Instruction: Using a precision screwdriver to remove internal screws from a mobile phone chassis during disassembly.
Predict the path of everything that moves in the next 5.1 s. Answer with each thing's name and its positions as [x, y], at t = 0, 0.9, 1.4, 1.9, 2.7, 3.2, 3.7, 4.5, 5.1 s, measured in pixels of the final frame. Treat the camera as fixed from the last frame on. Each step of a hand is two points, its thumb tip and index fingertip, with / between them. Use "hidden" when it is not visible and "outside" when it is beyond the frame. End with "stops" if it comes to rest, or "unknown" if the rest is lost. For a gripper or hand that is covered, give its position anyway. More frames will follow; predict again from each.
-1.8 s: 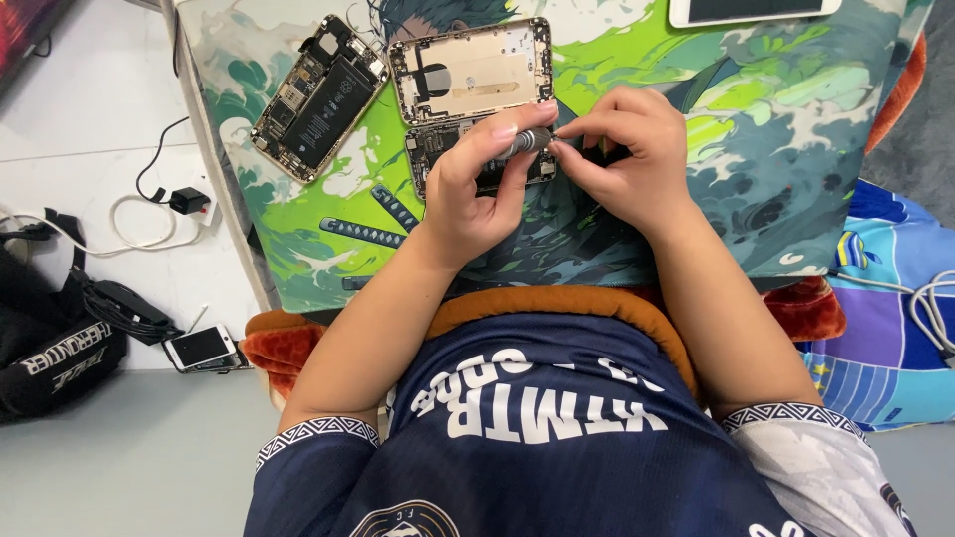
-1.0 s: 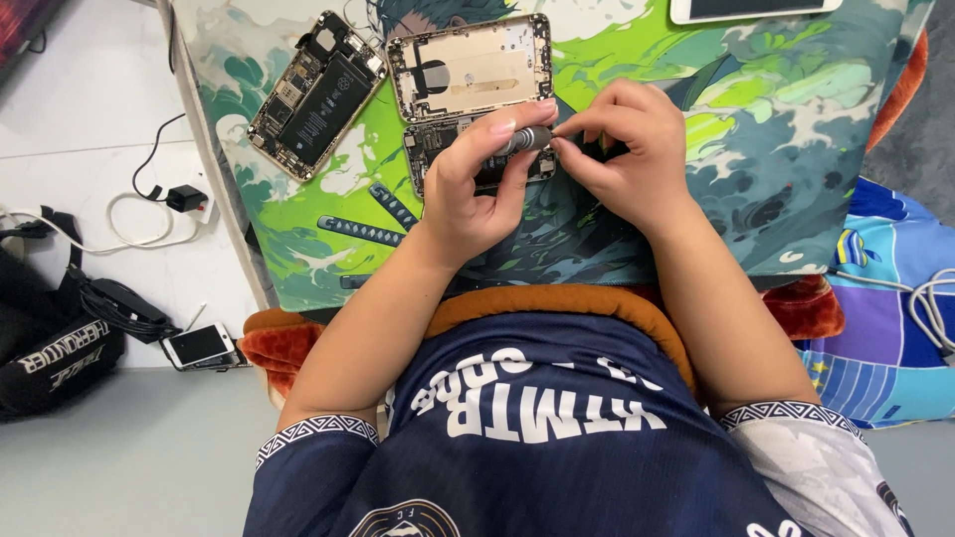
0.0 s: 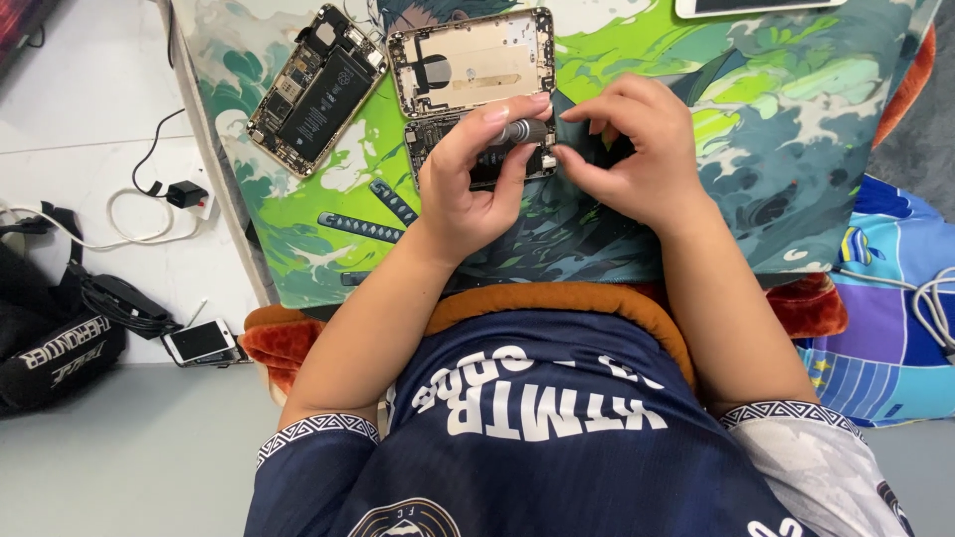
gray precision screwdriver: [518, 131] [532, 134] hidden hidden [429, 61] [497, 95] [500, 94] [519, 122] hidden
left hand: [533, 149]/[505, 120] [536, 145]/[535, 116] [527, 138]/[554, 149] [556, 164]/[573, 137] [442, 74]/[398, 31] [509, 112]/[462, 51] [513, 114]/[470, 53] [535, 143]/[508, 101] [551, 151]/[549, 117]
right hand: [555, 141]/[565, 122] [538, 175]/[571, 146] [538, 169]/[567, 144] [548, 163]/[588, 145] [537, 178]/[567, 149] [543, 134]/[554, 128] [548, 139]/[558, 140] [550, 182]/[576, 133] [544, 169]/[573, 142]

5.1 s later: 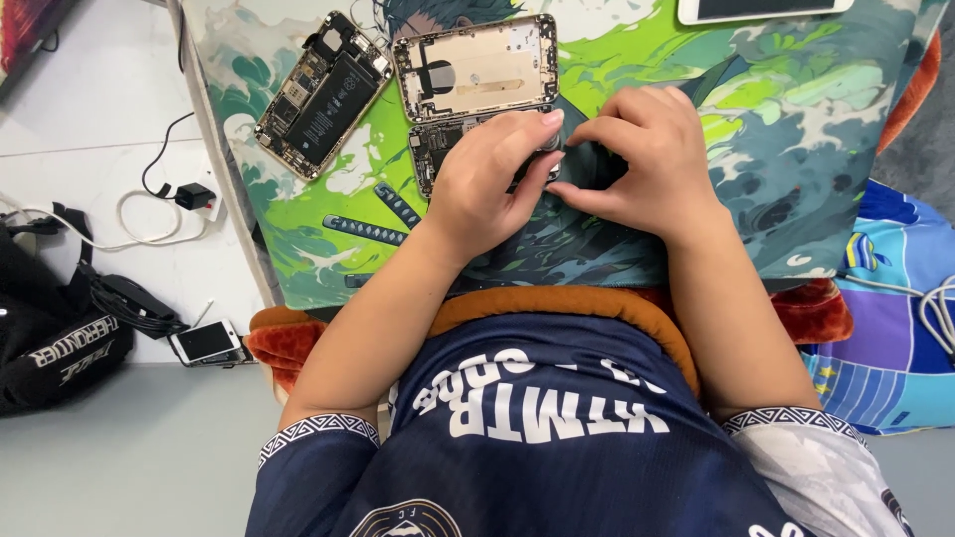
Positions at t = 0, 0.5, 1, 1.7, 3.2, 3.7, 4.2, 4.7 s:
gray precision screwdriver: hidden hidden hidden hidden [463, 76] [496, 85] [496, 90] [496, 97]
left hand: [554, 155]/[552, 122] [565, 149]/[567, 162] [562, 162]/[581, 175] [564, 147]/[576, 125] [470, 85]/[422, 34] [500, 94]/[459, 37] [501, 102]/[459, 48] [503, 110]/[462, 63]
right hand: [547, 173]/[576, 146] [547, 165]/[574, 143] [557, 162]/[576, 144] [548, 166]/[582, 141] [563, 134]/[568, 134] [545, 145]/[556, 144] [547, 145]/[560, 148] [549, 143]/[562, 149]

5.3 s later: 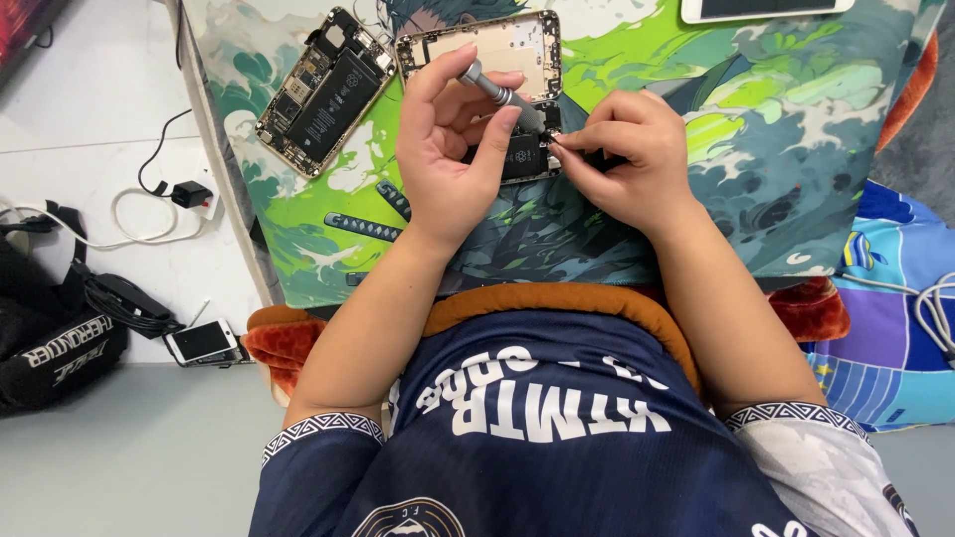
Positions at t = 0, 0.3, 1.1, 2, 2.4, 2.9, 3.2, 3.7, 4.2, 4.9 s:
gray precision screwdriver: [506, 97] [504, 99] [533, 107] hidden hidden [466, 51] [472, 54] [475, 61] [516, 86] [533, 111]
left hand: [511, 112]/[476, 62] [515, 116]/[480, 67] [542, 122]/[527, 83] [589, 135]/[583, 149] [579, 130]/[604, 105] [485, 71]/[445, 20] [491, 74]/[456, 26] [496, 81]/[452, 27] [539, 114]/[494, 44] [550, 132]/[512, 72]
right hand: [550, 143]/[563, 147] [553, 159]/[565, 128] [548, 177]/[577, 138] [561, 160]/[583, 142] [569, 155]/[600, 141] [547, 174]/[574, 138] [546, 176]/[572, 138] [558, 157]/[574, 136] [569, 128]/[572, 122] [568, 135]/[572, 133]

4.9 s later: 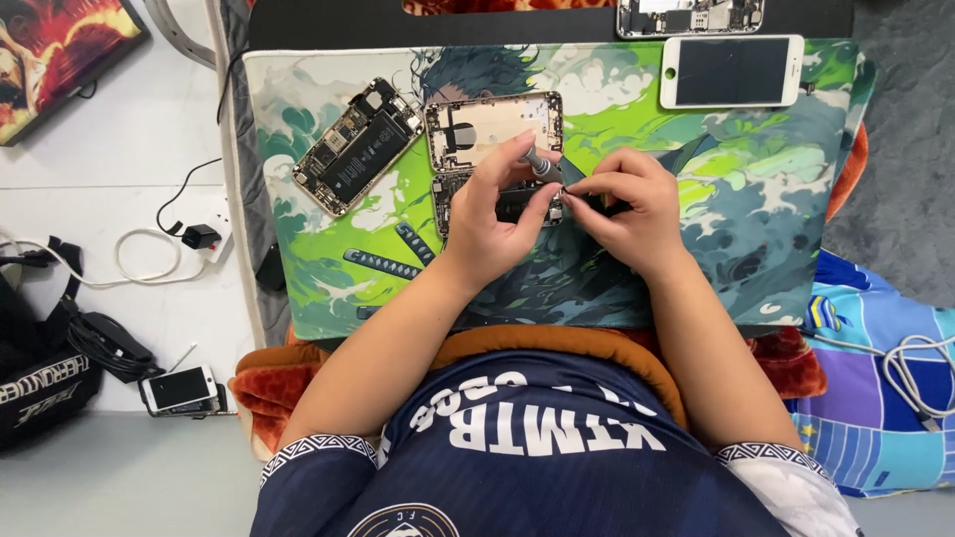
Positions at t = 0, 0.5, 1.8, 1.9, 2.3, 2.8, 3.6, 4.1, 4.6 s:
gray precision screwdriver: [542, 166] [540, 170] [439, 118] [429, 114] [461, 160] [476, 152] hidden hidden [493, 157]
left hand: [555, 184]/[527, 133] [554, 189]/[526, 138] [456, 129]/[385, 83] [445, 127]/[374, 82] [477, 175]/[451, 147] [486, 167]/[469, 133] [513, 177]/[495, 174] [506, 168]/[488, 183] [506, 165]/[504, 132]
right hand: [567, 191]/[571, 188] [564, 191]/[569, 193] [555, 213]/[567, 176] [551, 218]/[570, 184] stops

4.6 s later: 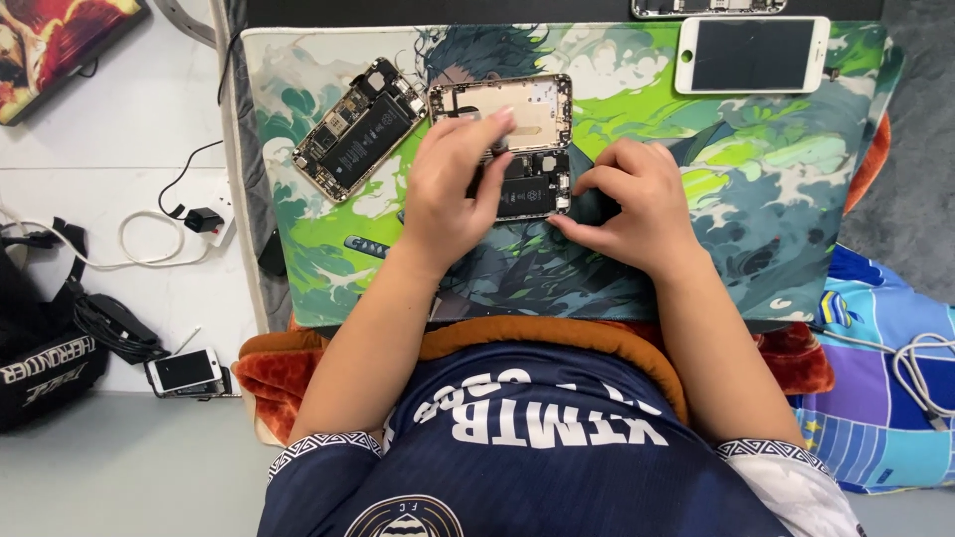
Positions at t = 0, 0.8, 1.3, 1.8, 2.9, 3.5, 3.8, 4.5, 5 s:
gray precision screwdriver: [498, 143] [542, 163] [543, 162] [546, 168] [487, 140] hidden hidden [493, 149] [515, 143]
left hand: [513, 152]/[511, 117] [523, 162]/[513, 132] [520, 161]/[513, 130] [557, 193]/[529, 131] [495, 155]/[483, 117] [476, 191]/[514, 146] [497, 184]/[520, 129] [509, 164]/[469, 123] [523, 154]/[515, 122]
right hand: [553, 211]/[580, 194] [580, 181]/[586, 174] [591, 171]/[589, 180] [573, 178]/[578, 180] [542, 213]/[560, 147] [543, 212]/[557, 151] [544, 212]/[556, 151] [578, 181]/[570, 184] [566, 181]/[576, 183]

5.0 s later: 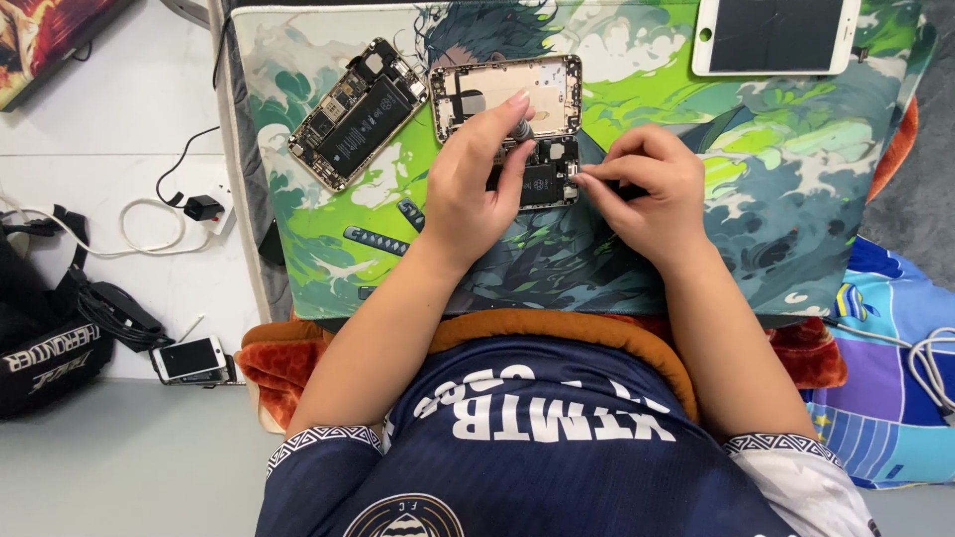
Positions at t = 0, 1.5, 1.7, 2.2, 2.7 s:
gray precision screwdriver: [521, 130] [516, 133] [537, 147] stops
left hand: [529, 142]/[521, 107] [525, 146]/[504, 110] [550, 161]/[527, 110] [552, 156]/[538, 113] [544, 157]/[546, 127]

